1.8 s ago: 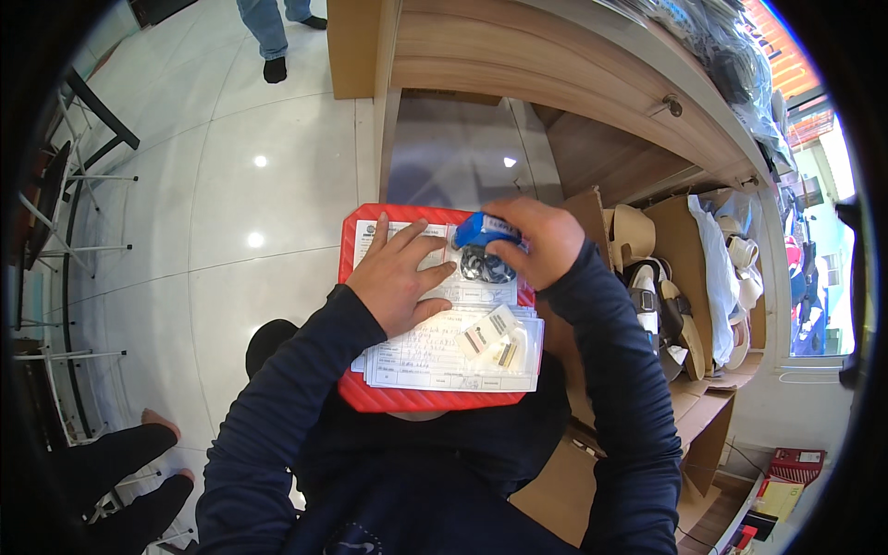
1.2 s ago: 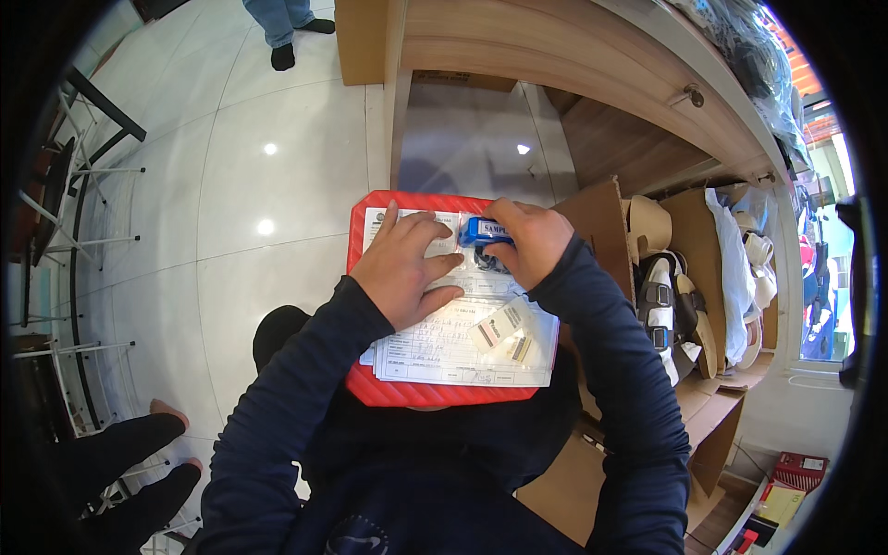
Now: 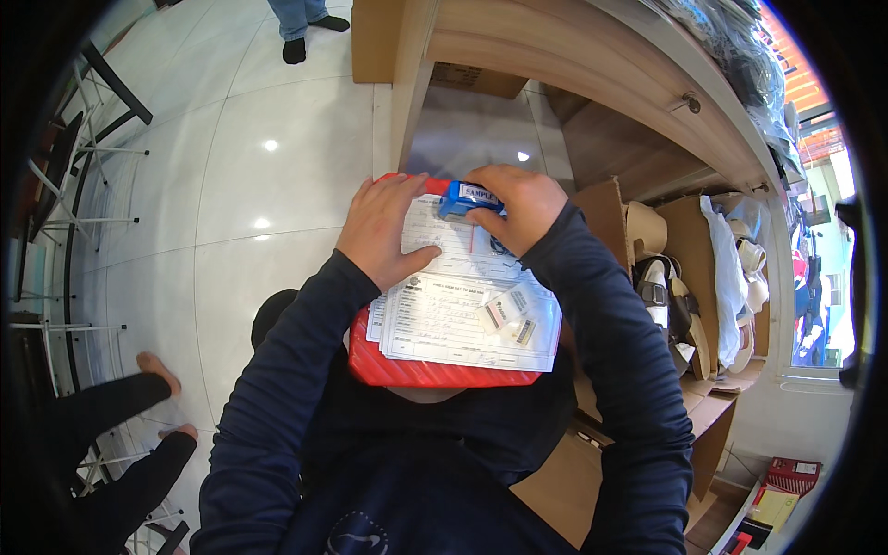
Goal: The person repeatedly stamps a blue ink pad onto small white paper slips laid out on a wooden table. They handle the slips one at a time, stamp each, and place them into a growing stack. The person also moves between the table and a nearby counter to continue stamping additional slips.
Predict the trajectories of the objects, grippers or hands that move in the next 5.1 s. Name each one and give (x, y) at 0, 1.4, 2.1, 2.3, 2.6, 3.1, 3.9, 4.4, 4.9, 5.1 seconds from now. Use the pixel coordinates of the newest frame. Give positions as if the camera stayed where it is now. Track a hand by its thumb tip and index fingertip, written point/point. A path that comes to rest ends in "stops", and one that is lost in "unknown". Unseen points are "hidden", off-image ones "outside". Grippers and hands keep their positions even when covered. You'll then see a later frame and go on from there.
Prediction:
blue self-inking stamp: (469, 201) (594, 247) (580, 300) (583, 351) (568, 388) (570, 351) (588, 334) (598, 243) (516, 205) (514, 204)
paper slip with bag of black cord: (444, 236) (449, 217) hidden hidden hidden hidden hidden hidden hidden hidden
paper slip with bagged white loop: hidden hidden hidden hidden hidden hidden (720, 58) (451, 241) (457, 230) (454, 223)
left hand: (427, 247)/(423, 177) (396, 220)/(380, 167) unknown
right hand: (476, 216)/(473, 183) (603, 261)/(610, 234) (589, 312)/(588, 295) (588, 361)/(592, 342) (569, 401)/(572, 382) (578, 361)/(581, 338) (603, 342)/(602, 315) (611, 262)/(618, 228) (522, 220)/(530, 187) (519, 221)/(525, 188)

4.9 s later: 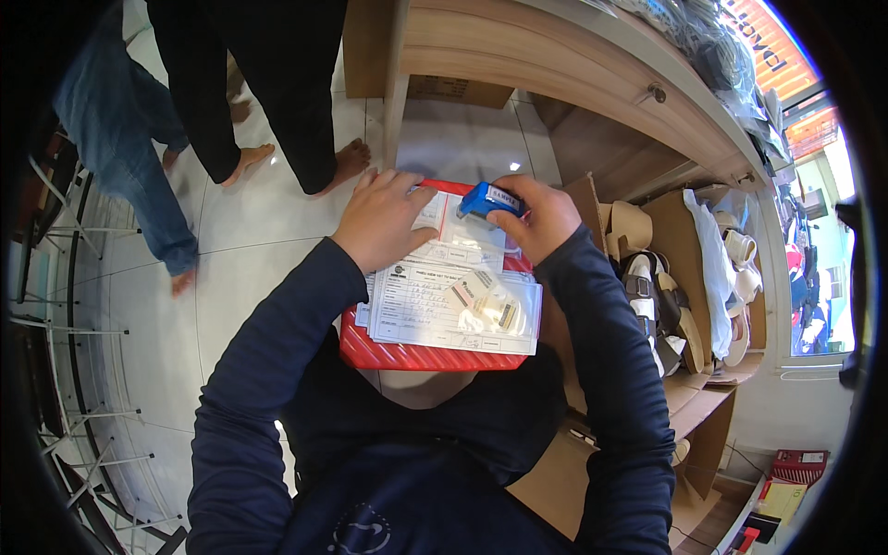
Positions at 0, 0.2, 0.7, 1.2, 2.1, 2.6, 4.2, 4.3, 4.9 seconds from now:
blue self-inking stamp: (490, 203) (489, 202) (478, 213) (467, 169) (517, 146) (523, 233) (498, 227) (506, 241) (562, 233)
paper slip with bagged white loop: (437, 229) (434, 223) (436, 222) (436, 222) (436, 223) (629, 57) hidden hidden hidden
paper slip with bagged coiled white cord: hidden hidden hidden hidden hidden hidden outside (564, 15) (451, 241)
left hand: (430, 243)/(430, 190) (431, 250)/(426, 201) (431, 253)/(427, 194) (423, 250)/(411, 175) (388, 245)/(377, 173) (504, 75)/(483, 45) outside (443, 52)/(544, 30) (370, 181)/(393, 166)
right hand: (496, 216)/(503, 185) (494, 217)/(498, 186) (486, 225)/(488, 200) (475, 185)/(482, 153) (521, 167)/(532, 142) (531, 242)/(532, 227) (503, 237)/(510, 219) (510, 233)/(514, 218) (574, 239)/(579, 225)

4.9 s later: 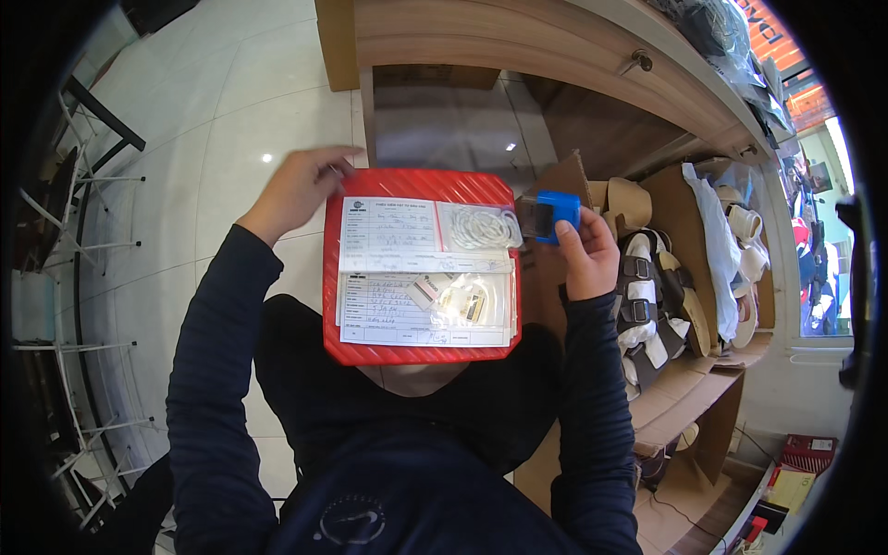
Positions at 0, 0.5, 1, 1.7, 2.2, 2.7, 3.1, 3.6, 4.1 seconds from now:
blue self-inking stamp: (548, 216) (506, 180) (481, 198) (480, 196) (497, 168) (443, 172) (434, 170) (429, 178) (519, 156)
paper slip with bagged coiled white cord: (430, 233) (430, 208) (426, 215) (429, 214) (433, 217) stops
left hand: (343, 179)/(365, 162) (440, 247)/(450, 214) (441, 246)/(448, 222) (428, 235)/(432, 192) (430, 238)/(432, 193) (440, 239)/(407, 147) (442, 241)/(399, 140) (441, 243)/(399, 141) (394, 252)/(392, 154)
right hand: (561, 223)/(566, 207) (515, 199)/(520, 167) (489, 211)/(489, 183) (491, 211)/(491, 183) (505, 185)/(509, 154) (447, 185)/(450, 154) (439, 185)/(438, 157) (434, 190)/(434, 163) (522, 168)/(535, 149)

